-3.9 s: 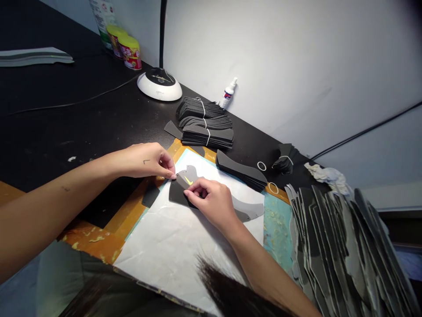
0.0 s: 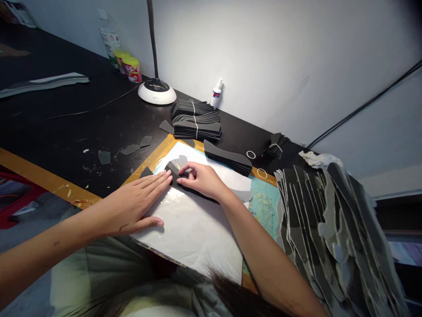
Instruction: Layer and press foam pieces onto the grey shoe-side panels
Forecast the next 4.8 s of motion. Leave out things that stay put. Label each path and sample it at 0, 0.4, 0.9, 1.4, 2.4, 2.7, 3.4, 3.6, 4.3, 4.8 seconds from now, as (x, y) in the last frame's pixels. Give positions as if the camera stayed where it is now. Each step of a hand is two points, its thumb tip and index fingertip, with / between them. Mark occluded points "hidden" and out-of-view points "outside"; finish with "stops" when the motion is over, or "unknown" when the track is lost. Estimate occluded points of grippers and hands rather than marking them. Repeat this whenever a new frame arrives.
left hand: (166, 223)/(173, 180) (173, 220)/(175, 183) (182, 221)/(178, 182) (183, 219)/(179, 182) (189, 219)/(190, 183) (188, 219)/(190, 184) (190, 220)/(190, 183) (190, 216)/(190, 183) (190, 216)/(190, 183) (193, 214)/(201, 189)
right hand: (177, 181)/(179, 177) (178, 183)/(181, 180) (178, 183)/(182, 179) (191, 184)/(198, 183) (191, 183)/(198, 185) (193, 183)/(199, 185) (193, 184)/(198, 184) (197, 187)/(202, 186) (197, 187)/(204, 186) (204, 187)/(204, 188)

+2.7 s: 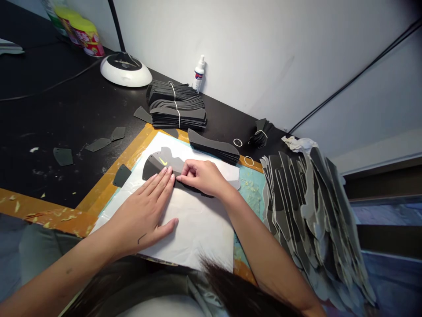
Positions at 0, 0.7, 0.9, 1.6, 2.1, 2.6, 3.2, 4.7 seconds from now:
left hand: (177, 216)/(176, 179) (179, 216)/(176, 178) (178, 213)/(176, 178) (179, 212)/(176, 178) (182, 211)/(188, 183) (181, 211)/(191, 186) (181, 212)/(194, 187) (153, 165)/(140, 155)
right hand: (178, 178)/(185, 179) (179, 179)/(185, 179) (183, 181)/(189, 180) (184, 181)/(191, 180) (191, 181)/(192, 181) (194, 184)/(190, 180) (196, 192)/(198, 180) (194, 164)/(198, 162)

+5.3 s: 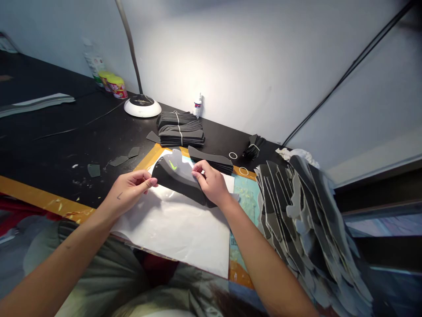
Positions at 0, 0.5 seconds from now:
left hand: (160, 179)/(149, 190) (153, 175)/(151, 176)

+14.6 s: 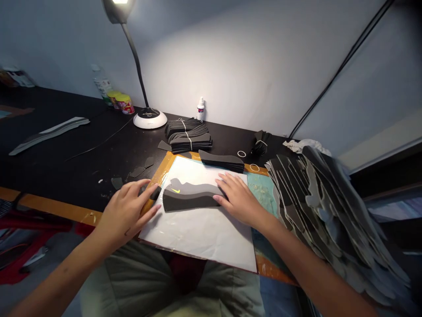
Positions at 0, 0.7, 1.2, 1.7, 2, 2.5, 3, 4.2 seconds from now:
grey shoe-side panel with yellow logo: (194, 188) (214, 162) (222, 159) (224, 168) (236, 181) (250, 197) (254, 191) (255, 199)
curved dark foam strip: (193, 203) (209, 177) (215, 172) (215, 176) (226, 195) (237, 206) (240, 197) (246, 210)
left hand: (159, 206)/(159, 190) (191, 163)/(183, 162) (192, 157)/(186, 152) (189, 157)/(183, 150) (182, 153)/(179, 151) (180, 157)/(179, 156) (182, 158)/(179, 157) (153, 141)/(151, 140)
right hand: (213, 196)/(212, 182) (232, 176)/(231, 170) (235, 174)/(235, 158) (221, 193)/(227, 171) (236, 216)/(239, 191) (233, 217)/(238, 198) (237, 205)/(237, 188) (252, 205)/(260, 194)

